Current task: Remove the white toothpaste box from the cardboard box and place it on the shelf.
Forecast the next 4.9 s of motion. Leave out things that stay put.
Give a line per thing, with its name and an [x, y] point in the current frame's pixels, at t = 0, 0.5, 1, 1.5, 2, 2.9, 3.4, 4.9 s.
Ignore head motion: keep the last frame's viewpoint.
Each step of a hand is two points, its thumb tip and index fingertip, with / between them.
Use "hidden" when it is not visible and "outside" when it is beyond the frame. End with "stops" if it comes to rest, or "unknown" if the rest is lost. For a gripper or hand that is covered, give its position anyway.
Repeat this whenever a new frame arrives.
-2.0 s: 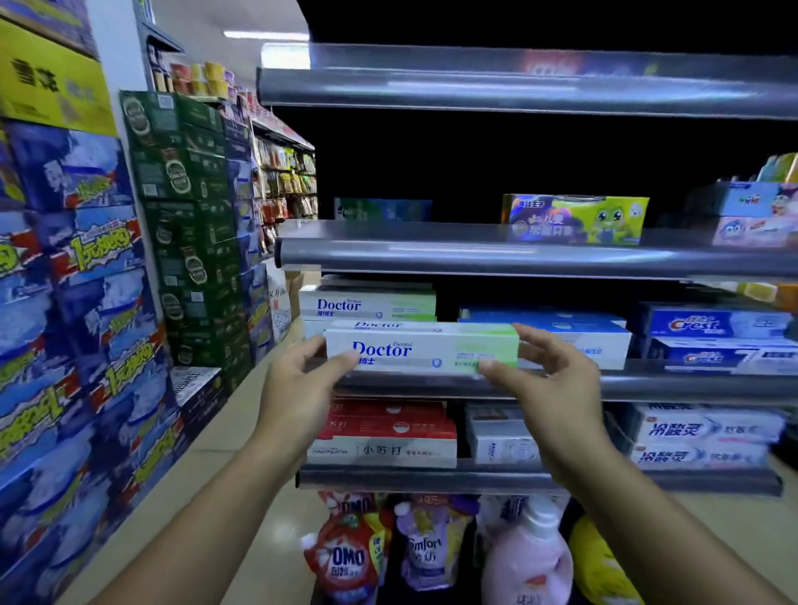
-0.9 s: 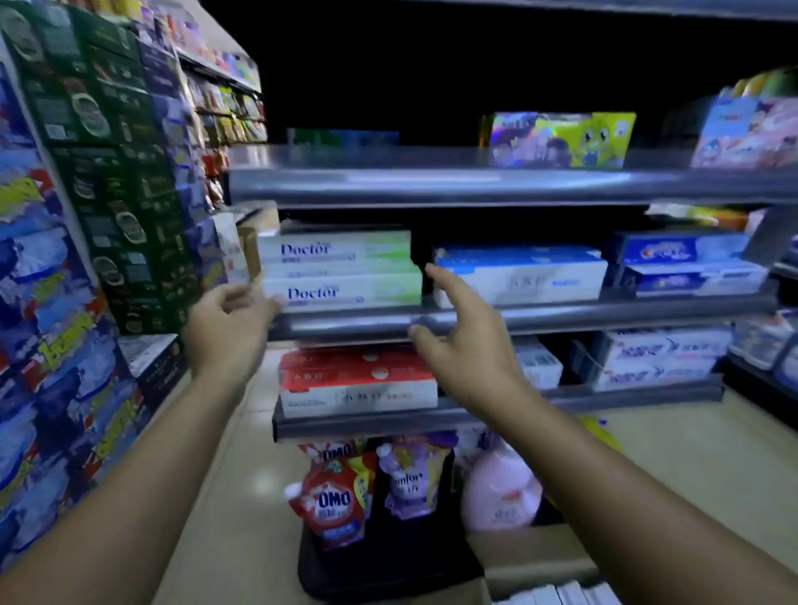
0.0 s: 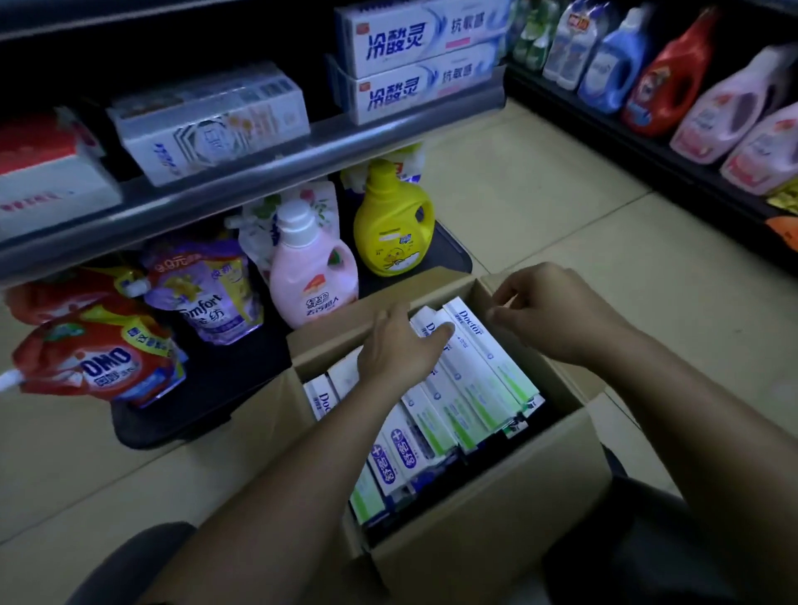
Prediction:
white and green Doctor toothpaste box: [471, 371] [469, 374] [463, 312] [509, 305] [500, 273] outside outside outside
white and green Doctor toothpaste box: [449, 393] [449, 393] [449, 393] [449, 393] [436, 387] outside outside outside
left hand: [451, 322]/[416, 310] [443, 331]/[422, 315] [400, 289]/[406, 296] [398, 362]/[433, 335] [394, 387]/[405, 347] outside unknown
right hand: [494, 312]/[496, 315] [477, 409]/[493, 358] [522, 349]/[519, 324] [564, 304]/[571, 316] [565, 273]/[564, 279] outside outside outside

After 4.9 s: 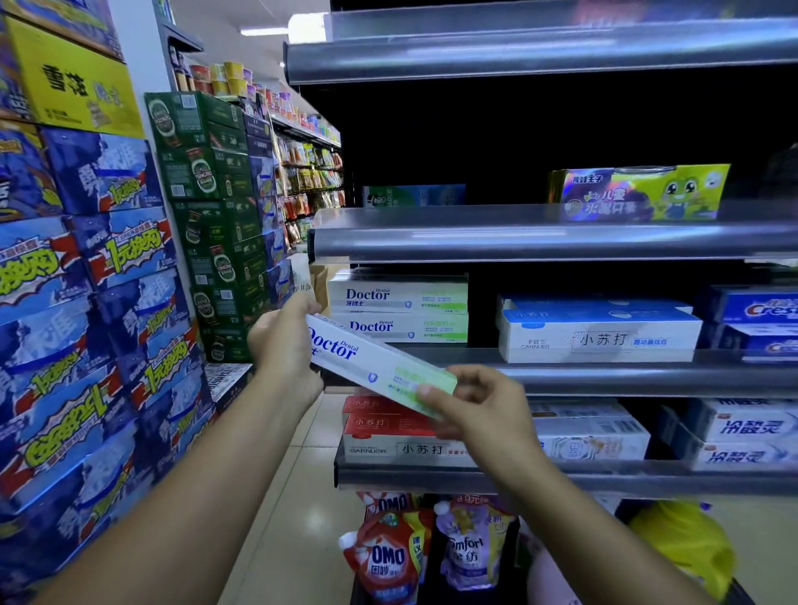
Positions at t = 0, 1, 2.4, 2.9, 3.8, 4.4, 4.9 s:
white and green Doctor toothpaste box: [379, 367] [396, 337] stops
white and green Doctor toothpaste box: outside outside outside outside outside [718, 589] [545, 478]
left hand: [319, 310]/[307, 316] [352, 401]/[347, 383] outside outside outside outside/[533, 587] [436, 495]/[425, 457]
right hand: [417, 388]/[443, 376] [510, 409]/[518, 373] outside outside outside outside/[776, 588] [619, 481]/[629, 446]

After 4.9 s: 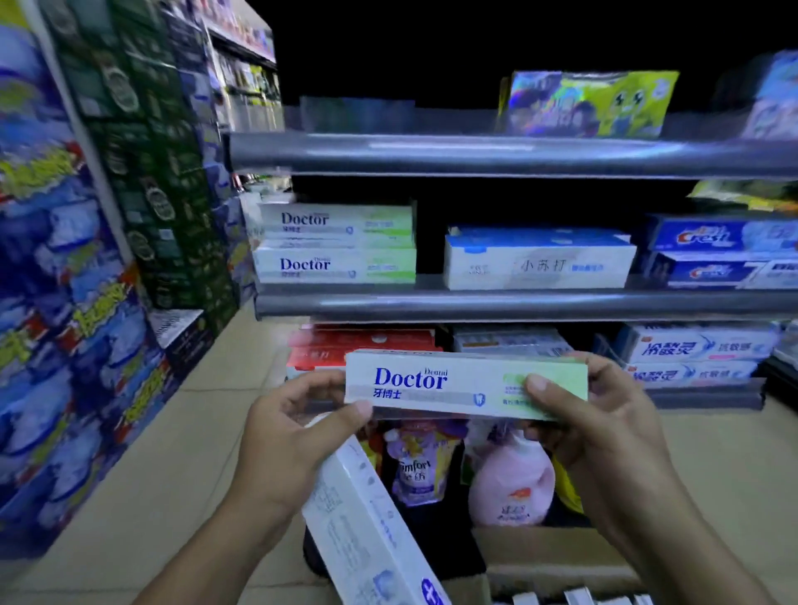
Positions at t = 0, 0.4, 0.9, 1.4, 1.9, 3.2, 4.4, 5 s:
white and green Doctor toothpaste box: [466, 387] [343, 258] [324, 252] [321, 221] [325, 219] [329, 213] stops
white toothpaste box with purple logo and green leaf: [372, 530] [312, 415] [288, 386] [289, 369] [295, 365] [342, 262] [326, 263] [335, 256]
left hand: [362, 409]/[356, 377] [270, 293]/[258, 264] [270, 286]/[262, 259] [277, 265]/[280, 223] [280, 264]/[280, 213] [257, 264]/[254, 245] [255, 252]/[225, 229] [272, 251]/[247, 227]
right hand: [537, 387]/[553, 359] [413, 257]/[445, 244] [386, 248]/[404, 233] [382, 244]/[406, 201] [389, 253]/[412, 200] [403, 251]/[427, 251] [408, 289]/[425, 267] [406, 241]/[405, 229]

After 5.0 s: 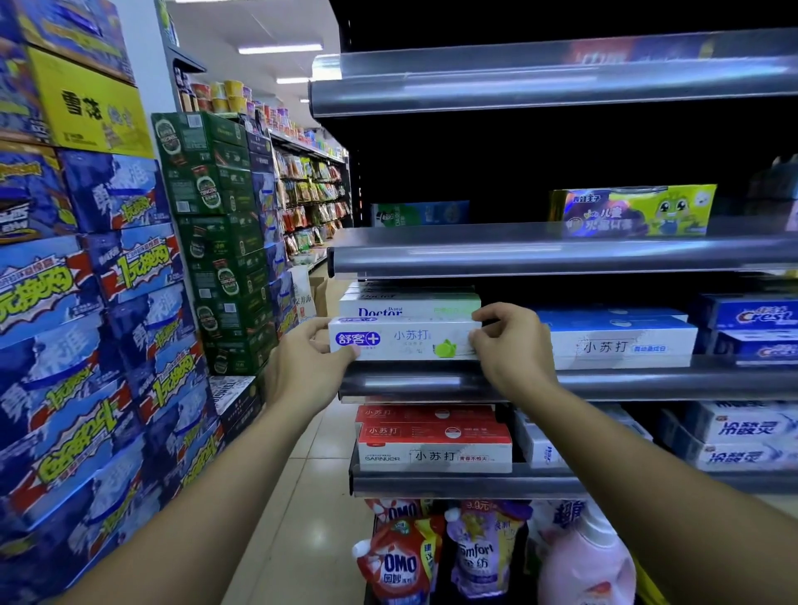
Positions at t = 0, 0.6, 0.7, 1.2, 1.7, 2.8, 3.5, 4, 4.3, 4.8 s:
white toothpaste box with purple logo and green leaf: hidden hidden hidden outside outside outside outside [653, 547] [576, 477] [507, 450]
white and green Doctor toothpaste box: hidden hidden hidden outside outside outside outside outside [470, 581] [345, 519]
left hand: [357, 338]/[337, 319] [360, 344]/[345, 353] [354, 349]/[334, 346] outside outside outside outside [501, 565]/[478, 529] [470, 515]/[462, 463] [363, 393]/[357, 389]
right hand: [474, 328]/[472, 316] [479, 344]/[481, 319] [485, 353]/[490, 321] outside outside outside outside [726, 561]/[708, 520] [650, 491]/[636, 441] [585, 457]/[581, 405]

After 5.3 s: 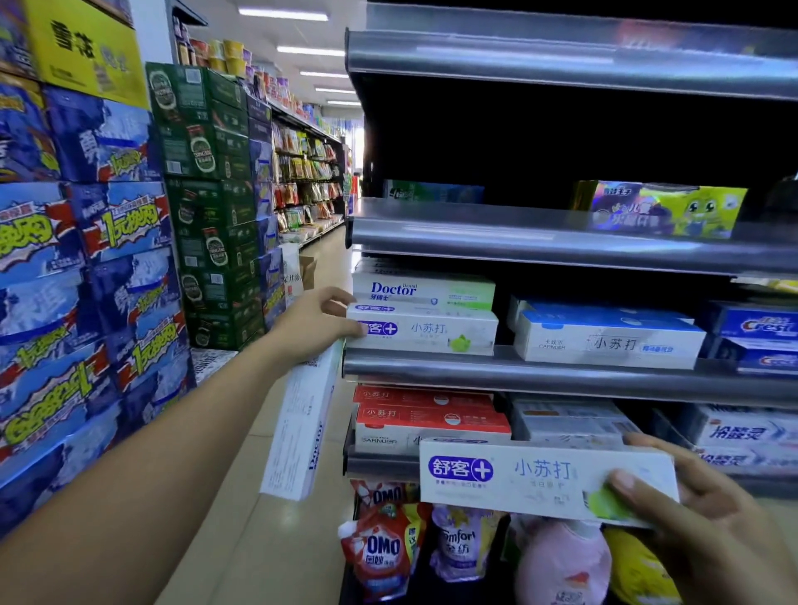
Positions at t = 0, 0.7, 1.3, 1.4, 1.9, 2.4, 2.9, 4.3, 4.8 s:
white toothpaste box with purple logo and green leaf: [421, 331] [310, 347] outside outside outside outside stops
white toothpaste box with purple logo and green leaf: [547, 483] [683, 499] outside outside outside outside outside stops
white and green Doctor toothpaste box: [303, 418] [199, 504] outside outside outside outside outside [487, 438] [436, 343]
left hand: [368, 327]/[359, 303] [223, 366]/[235, 345] outside outside outside outside [560, 583]/[556, 592] [504, 443]/[497, 419] [375, 331]/[335, 308]
right hand: [614, 501]/[607, 440] [792, 518]/[763, 463] outside outside outside outside outside [570, 425]/[548, 362] [514, 362]/[531, 333]

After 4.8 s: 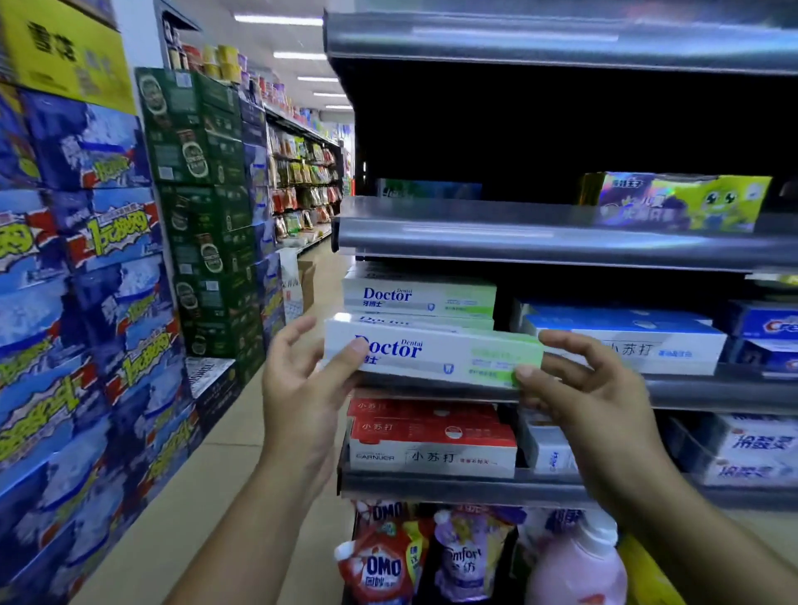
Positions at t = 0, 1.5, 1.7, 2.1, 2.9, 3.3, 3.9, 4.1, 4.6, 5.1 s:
white and green Doctor toothpaste box: [433, 353] [430, 324] stops
white and green Doctor toothpaste box: outside outside outside outside outside outside outside outside [738, 502] [447, 302]
white and green Doctor toothpaste box: outside outside outside outside outside outside outside outside outside [378, 409]
left hand: [364, 342]/[321, 316] outside outside outside outside outside outside outside [469, 490]/[475, 426] [345, 328]/[352, 297]
right hand: [519, 373]/[537, 340] outside outside outside outside outside outside outside [709, 473]/[686, 413] [481, 292]/[499, 289]

